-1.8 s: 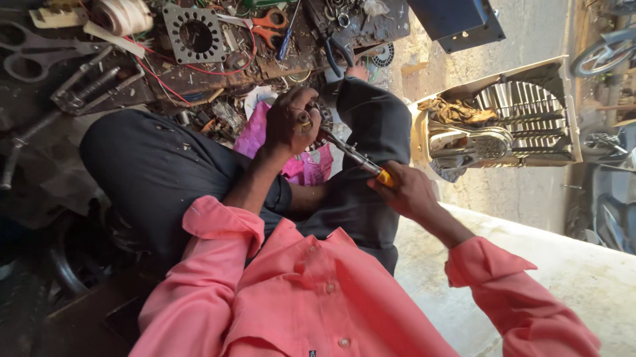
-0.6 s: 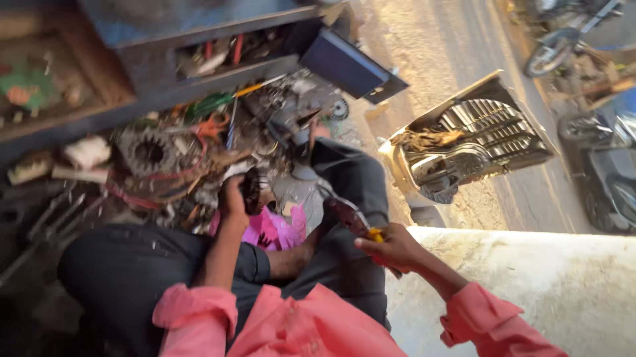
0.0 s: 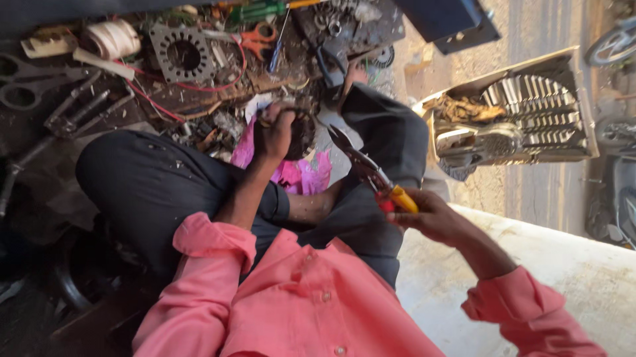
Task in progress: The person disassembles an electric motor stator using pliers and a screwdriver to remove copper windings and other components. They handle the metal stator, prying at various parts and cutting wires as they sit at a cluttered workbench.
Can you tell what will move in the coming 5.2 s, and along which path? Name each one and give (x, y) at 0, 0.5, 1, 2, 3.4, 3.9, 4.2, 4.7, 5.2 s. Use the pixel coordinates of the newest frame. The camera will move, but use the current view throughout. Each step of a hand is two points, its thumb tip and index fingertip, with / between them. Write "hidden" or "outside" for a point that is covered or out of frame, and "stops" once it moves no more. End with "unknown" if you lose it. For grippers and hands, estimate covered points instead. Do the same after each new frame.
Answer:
round motor stator with copper windings: (294, 133) (302, 123) (304, 120) (309, 124) (307, 118) (307, 121) (315, 122) (320, 111) (323, 111)
snips with yellow and red handles: (374, 175) (361, 172) (359, 169) (356, 168) (352, 160) (358, 170) (360, 174) (366, 163) (367, 165)
left hand: (288, 113)/(289, 108) (301, 104)/(290, 92) (304, 105)/(297, 93) (311, 116)/(306, 90) (301, 106)/(301, 88) (306, 106)/(304, 86) (313, 113)/(311, 88) (314, 113)/(309, 79) (312, 111)/(308, 84)
right hand: (388, 218)/(377, 199) (380, 210)/(372, 196) (376, 202)/(368, 193) (365, 195)/(372, 193) (356, 185)/(370, 174) (373, 196)/(371, 190) (375, 206)/(373, 197) (382, 202)/(376, 181) (369, 190)/(377, 176)

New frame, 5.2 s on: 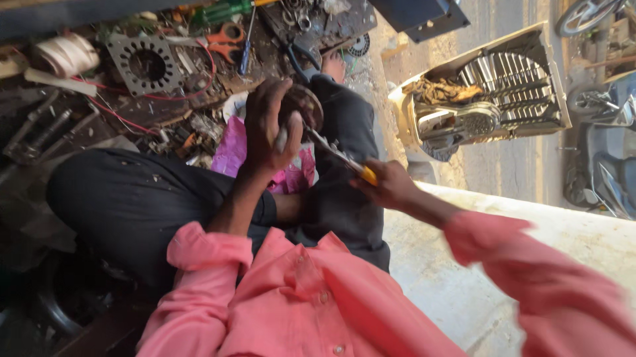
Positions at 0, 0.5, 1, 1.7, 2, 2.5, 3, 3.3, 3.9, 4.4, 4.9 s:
round motor stator with copper windings: (299, 112) (265, 123) (273, 129) (284, 128) (294, 128) (295, 126) (282, 128) (280, 124) (278, 121) (264, 129) (278, 126)
snips with yellow and red handles: (349, 162) (368, 147) (362, 163) (345, 168) (353, 170) (350, 165) (335, 166) (334, 160) (357, 147) (375, 155) (349, 166)
left hand: (288, 113)/(282, 87) (246, 103)/(251, 96) (264, 113)/(261, 102) (283, 118)/(279, 99) (293, 122)/(286, 94) (293, 123)/(291, 95) (283, 117)/(281, 98) (279, 110)/(279, 91) (270, 109)/(272, 95) (254, 107)/(257, 102) (273, 109)/(270, 96)
right hand: (354, 186)/(360, 172) (371, 175)/(384, 171) (379, 202)/(371, 194) (362, 200)/(359, 194) (363, 196)/(371, 184) (363, 195)/(366, 189) (346, 186)/(361, 175) (351, 189)/(358, 179) (366, 179)/(378, 164) (386, 188)/(379, 182) (370, 202)/(364, 195)

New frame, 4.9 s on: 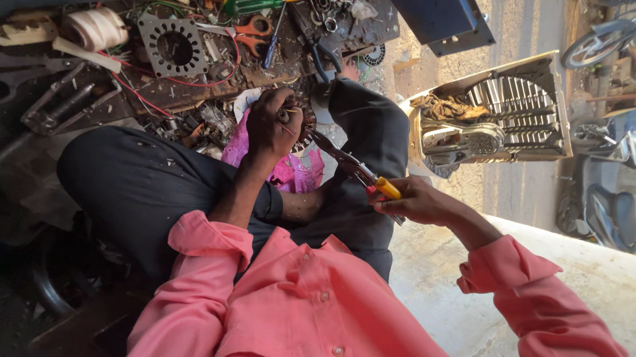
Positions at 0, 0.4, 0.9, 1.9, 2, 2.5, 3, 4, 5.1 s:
round motor stator with copper windings: (295, 123) (302, 126) (308, 119) (306, 122) (302, 122) (292, 134) (277, 117) (292, 128) (303, 130)
snips with yellow and red handles: (360, 171) (359, 169) (355, 164) (355, 161) (358, 165) (360, 171) (382, 158) (362, 155) (364, 170)
left hand: (293, 106)/(291, 93) (303, 109)/(303, 98) (310, 113)/(313, 95) (308, 112)/(306, 100) (312, 113)/(310, 96) (302, 118)/(301, 115) (266, 106)/(269, 106) (289, 108)/(296, 99) (304, 117)/(304, 101)
right hand: (378, 209)/(372, 201) (376, 204)/(372, 201) (362, 199)/(376, 186) (367, 191)/(375, 185) (370, 192)/(371, 189) (366, 189)/(381, 181) (384, 196)/(388, 199) (363, 191)/(359, 181) (386, 204)/(379, 192)

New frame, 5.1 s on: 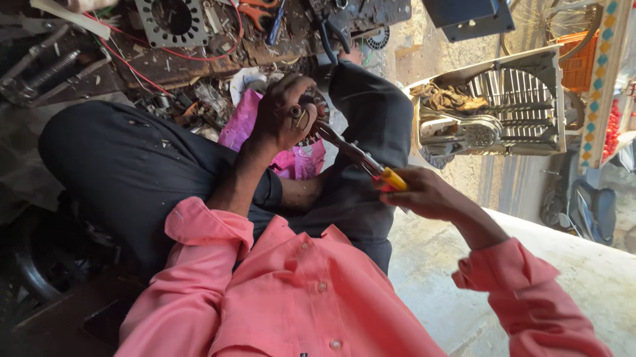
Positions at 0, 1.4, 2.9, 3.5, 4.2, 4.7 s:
round motor stator with copper windings: (307, 117) (306, 122) (303, 117) (292, 109) (270, 108) (260, 103)
snips with yellow and red handles: (367, 163) (365, 168) (373, 166) (398, 132) (383, 16) outside
blue-handled long-nose pliers: (324, 21) (324, 21) (324, 21) (324, 21) (324, 21) (348, 44)
left hand: (308, 104)/(310, 86) (306, 114)/(311, 92) (305, 109)/(315, 88) (287, 87)/(296, 81) (266, 90)/(274, 81) (248, 80)/(252, 78)
right hand: (388, 199)/(380, 186) (386, 204)/(378, 193) (391, 206)/(383, 195) (397, 171)/(392, 165) outside (334, 65)/(356, 46)

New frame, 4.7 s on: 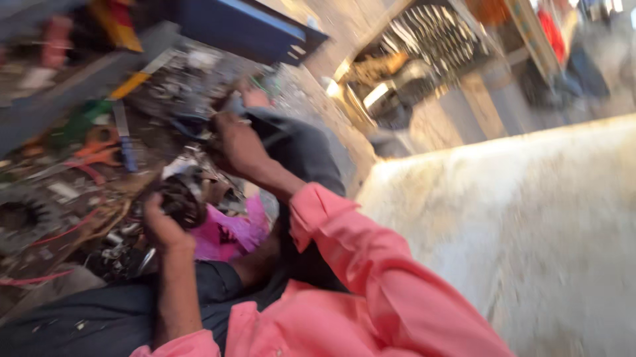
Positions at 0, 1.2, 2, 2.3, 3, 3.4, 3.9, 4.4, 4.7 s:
round motor stator with copper windings: (183, 201) (195, 194) (201, 202) (205, 201) (189, 199) (194, 177) (203, 170) stops
blue-handled long-nose pliers: (192, 126) (262, 225) (232, 235) (243, 234) (252, 226) (266, 216) (260, 216) (252, 209) (252, 207)
left hand: (155, 195)/(162, 186) (172, 186)/(172, 173) (190, 191)/(181, 181) (196, 189)/(195, 180) (168, 198)/(170, 179) (176, 179)/(201, 175) (185, 164)/(211, 150) stops
right hand: (200, 144)/(207, 115) (271, 246)/(254, 243) (257, 226)/(255, 246) (245, 236)/(251, 246) (268, 238)/(262, 246) (273, 229)/(265, 234) (269, 228)/(259, 236) (269, 216)/(263, 230) (269, 208)/(263, 227)

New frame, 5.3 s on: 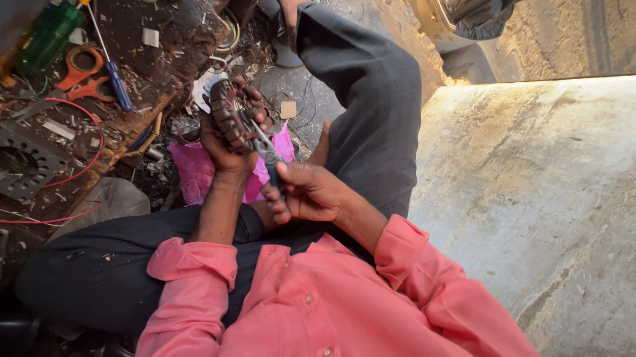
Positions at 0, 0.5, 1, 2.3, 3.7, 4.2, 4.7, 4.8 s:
round motor stator with copper windings: (233, 115) (226, 101) (243, 118) (231, 114) (243, 128) (241, 126) (251, 116) (255, 113)
blue-handled long-nose pliers: (270, 157) (277, 129) (284, 159) (264, 178) (295, 177) (287, 159) (295, 151) (307, 142)
left hand: (212, 106)/(238, 85) (206, 93)/(218, 84) (225, 116)/(228, 92) (213, 104)/(214, 90) (221, 117)/(270, 110) (221, 120)/(267, 111) (223, 118)/(248, 107) (229, 114)/(232, 93)
right hand: (282, 168)/(287, 185) (290, 150)/(295, 151) (285, 179)/(290, 184) (294, 188)/(291, 175) (306, 196)/(307, 205) (295, 182)/(305, 189) (301, 175)/(303, 182) (309, 168)/(313, 172)

